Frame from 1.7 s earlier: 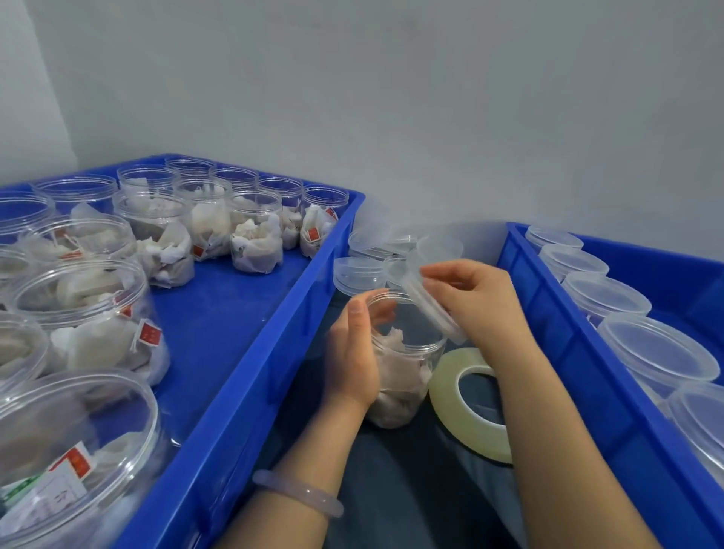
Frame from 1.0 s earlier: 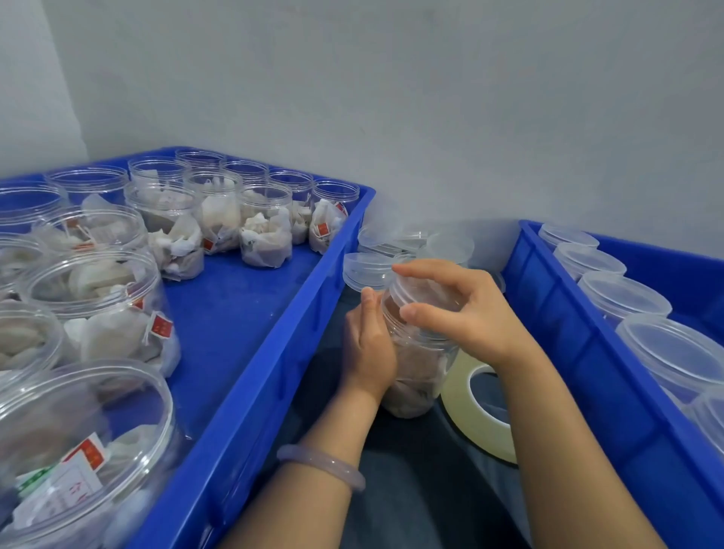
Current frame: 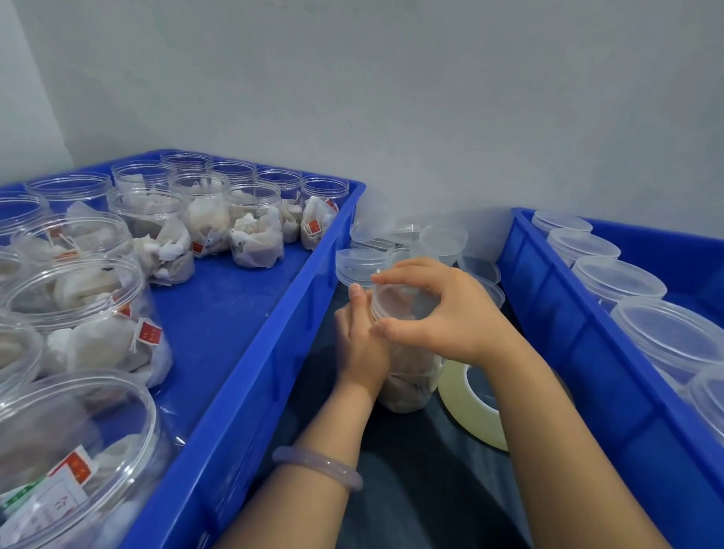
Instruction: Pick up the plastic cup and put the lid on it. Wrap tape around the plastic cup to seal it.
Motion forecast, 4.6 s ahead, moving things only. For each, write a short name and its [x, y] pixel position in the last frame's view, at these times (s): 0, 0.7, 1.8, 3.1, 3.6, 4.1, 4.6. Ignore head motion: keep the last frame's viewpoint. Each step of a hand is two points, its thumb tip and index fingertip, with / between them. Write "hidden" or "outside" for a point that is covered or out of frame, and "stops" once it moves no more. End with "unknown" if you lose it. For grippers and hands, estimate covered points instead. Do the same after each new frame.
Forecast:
clear plastic cup of tea bags: [407, 357] [414, 357] [416, 341] [404, 313] stops
clear plastic lid: [406, 300] [416, 302] [424, 289] [410, 274] stops
roll of yellowish clear tape: [489, 394] [489, 394] [489, 394] [511, 385] [498, 384] [505, 379] [525, 360]
left hand: [351, 282]/[380, 303] [361, 278]/[407, 288] [453, 353]/[409, 299] [453, 379]/[449, 351] [429, 364]/[440, 377] [445, 368]/[451, 357] [452, 355]/[457, 362]
right hand: [371, 324]/[362, 278] [387, 351]/[412, 257] [391, 299]/[413, 263] [456, 391]/[464, 362] [444, 390]/[443, 364] [450, 386]/[466, 334] [463, 361]/[464, 352]

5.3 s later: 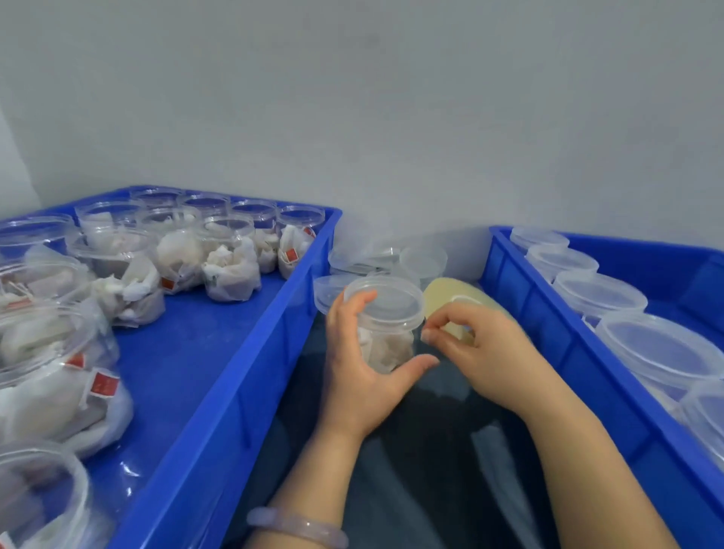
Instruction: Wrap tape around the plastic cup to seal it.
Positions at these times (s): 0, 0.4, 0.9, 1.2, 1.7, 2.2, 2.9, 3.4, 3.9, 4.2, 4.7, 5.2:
clear plastic cup of tea bags: [384, 337] [385, 340] [386, 340] [384, 342] [384, 345] [378, 363] [404, 380] [395, 391] [396, 386] [385, 383] [382, 390] [388, 406]
clear plastic lid: [384, 300] [384, 300] [385, 301] [385, 301] [385, 300] [371, 300] [405, 313] [396, 323] [401, 320] [384, 322] [382, 325] [393, 338]
roll of yellowish clear tape: [462, 315] [459, 315] [457, 315] [449, 319] [451, 328] [453, 323] [517, 389] [522, 390] [508, 397] [500, 398] [510, 396] [514, 403]
left hand: [435, 360]/[384, 295] [431, 353]/[385, 296] [438, 352]/[386, 296] [444, 349]/[387, 298] [430, 341]/[376, 300] [387, 320]/[359, 288] [437, 341]/[405, 290] [420, 346]/[396, 299] [426, 348]/[374, 277] [429, 352]/[361, 285] [416, 350]/[366, 298] [418, 372]/[383, 304]
right hand: [419, 332]/[421, 339] [416, 325]/[417, 332] [416, 323]/[416, 331] [413, 323]/[424, 335] [411, 327]/[422, 328] [419, 323]/[407, 297] [430, 333]/[436, 288] [441, 355]/[429, 325] [426, 348]/[426, 324] [402, 361]/[384, 316] [422, 366]/[414, 327] [437, 399]/[406, 316]

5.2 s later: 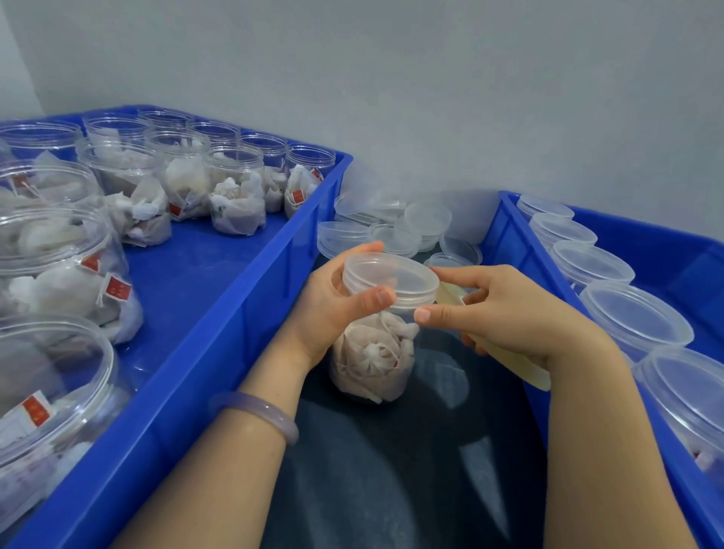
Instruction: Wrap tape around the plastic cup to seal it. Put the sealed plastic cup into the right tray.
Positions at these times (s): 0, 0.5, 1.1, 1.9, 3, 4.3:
clear plastic cup of tea bags: [378, 336] [385, 318] [377, 323] [376, 318] [373, 322] [382, 303]
roll of yellowish clear tape: [492, 338] [489, 338] [488, 331] [483, 330] [477, 334] [447, 412]
left hand: [411, 301]/[384, 248] [439, 315]/[371, 231] [406, 316]/[379, 243] [422, 315]/[425, 265] [423, 316]/[428, 282] [415, 274]/[407, 248]
right hand: [424, 325]/[406, 259] [406, 296]/[399, 263] [408, 297]/[397, 256] [419, 318]/[424, 258] [419, 318]/[413, 268] [421, 383]/[416, 374]

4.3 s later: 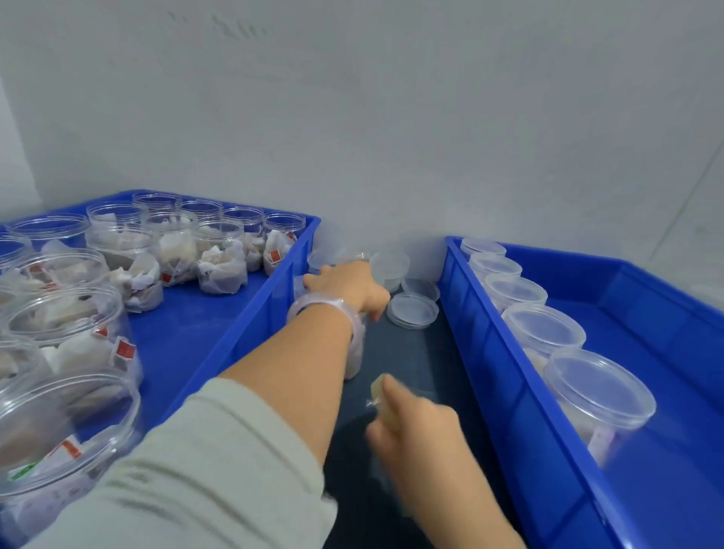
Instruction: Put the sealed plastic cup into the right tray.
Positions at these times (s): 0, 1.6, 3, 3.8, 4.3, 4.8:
clear plastic cup of tea bags: [351, 340] [334, 342] [355, 355] [364, 364] [338, 367] [340, 372]
clear plastic lid: hidden [327, 299] [355, 311] [362, 323] [346, 326] [342, 330]
roll of yellowish clear tape: [387, 408] [406, 371] stops
left hand: [375, 313]/[367, 292] [282, 296]/[324, 295] [303, 298]/[326, 314] [324, 274]/[343, 271] [338, 283]/[349, 288] [321, 294]/[336, 291]
right hand: [379, 398]/[376, 392] [361, 321]/[357, 318] [389, 261]/[365, 276] [408, 254]/[362, 274] [357, 283]/[335, 292] [350, 302]/[345, 283]

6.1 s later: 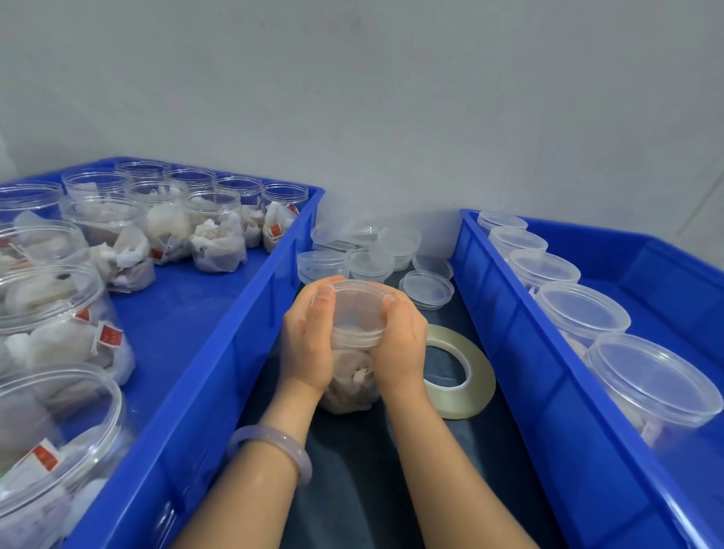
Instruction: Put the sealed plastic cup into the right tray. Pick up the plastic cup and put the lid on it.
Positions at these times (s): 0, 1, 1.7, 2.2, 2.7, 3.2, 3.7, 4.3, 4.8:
clear plastic cup of tea bags: [352, 354] [620, 258] [549, 246] stops
clear plastic lid: [355, 309] [637, 206] [551, 229] stops
clear plastic cup of tea bags: [216, 232] [216, 232] [216, 232] [216, 232] [216, 232] [217, 210] [226, 218] [384, 193] [357, 318]
left hand: [329, 285]/[345, 276] [641, 214]/[624, 193] [579, 260]/[564, 263] [551, 236]/[557, 217] [298, 214]/[304, 207] [220, 249]/[203, 194] [222, 218]/[217, 211] [404, 161]/[381, 174] [341, 275]/[336, 250]
right hand: [384, 303]/[357, 290] [700, 205]/[677, 188] [584, 283]/[591, 305] [570, 249]/[556, 246] [313, 223]/[310, 211] [230, 231]/[220, 218] [243, 228]/[241, 233] [369, 227]/[386, 218] [421, 296]/[427, 273]

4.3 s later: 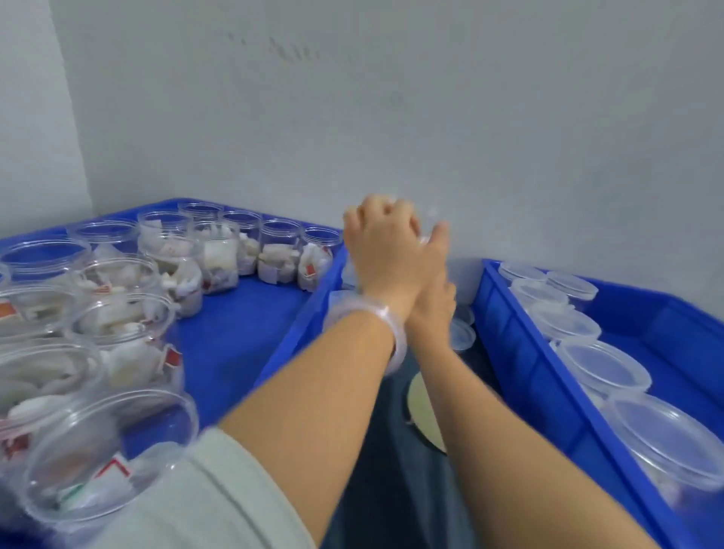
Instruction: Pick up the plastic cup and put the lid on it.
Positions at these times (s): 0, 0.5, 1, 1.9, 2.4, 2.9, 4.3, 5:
clear plastic cup of tea bags: [413, 243] [382, 357] [386, 358] [389, 361] stops
clear plastic lid: [459, 334] [440, 330] [445, 316] [390, 296] [379, 311] [377, 321] [380, 313] [371, 304]
left hand: [438, 223]/[417, 233] [375, 317]/[370, 294] [358, 317]/[372, 305] [340, 311]/[376, 316] [344, 314]/[368, 321] [344, 309]/[372, 313] [348, 312]/[379, 325] [337, 309]/[369, 318]
right hand: [401, 275]/[416, 267] [444, 340]/[450, 318] [448, 301]/[443, 294] [380, 283]/[375, 272] [341, 313]/[347, 297] [345, 315]/[347, 308] [352, 328]/[351, 297] [340, 331]/[342, 277]

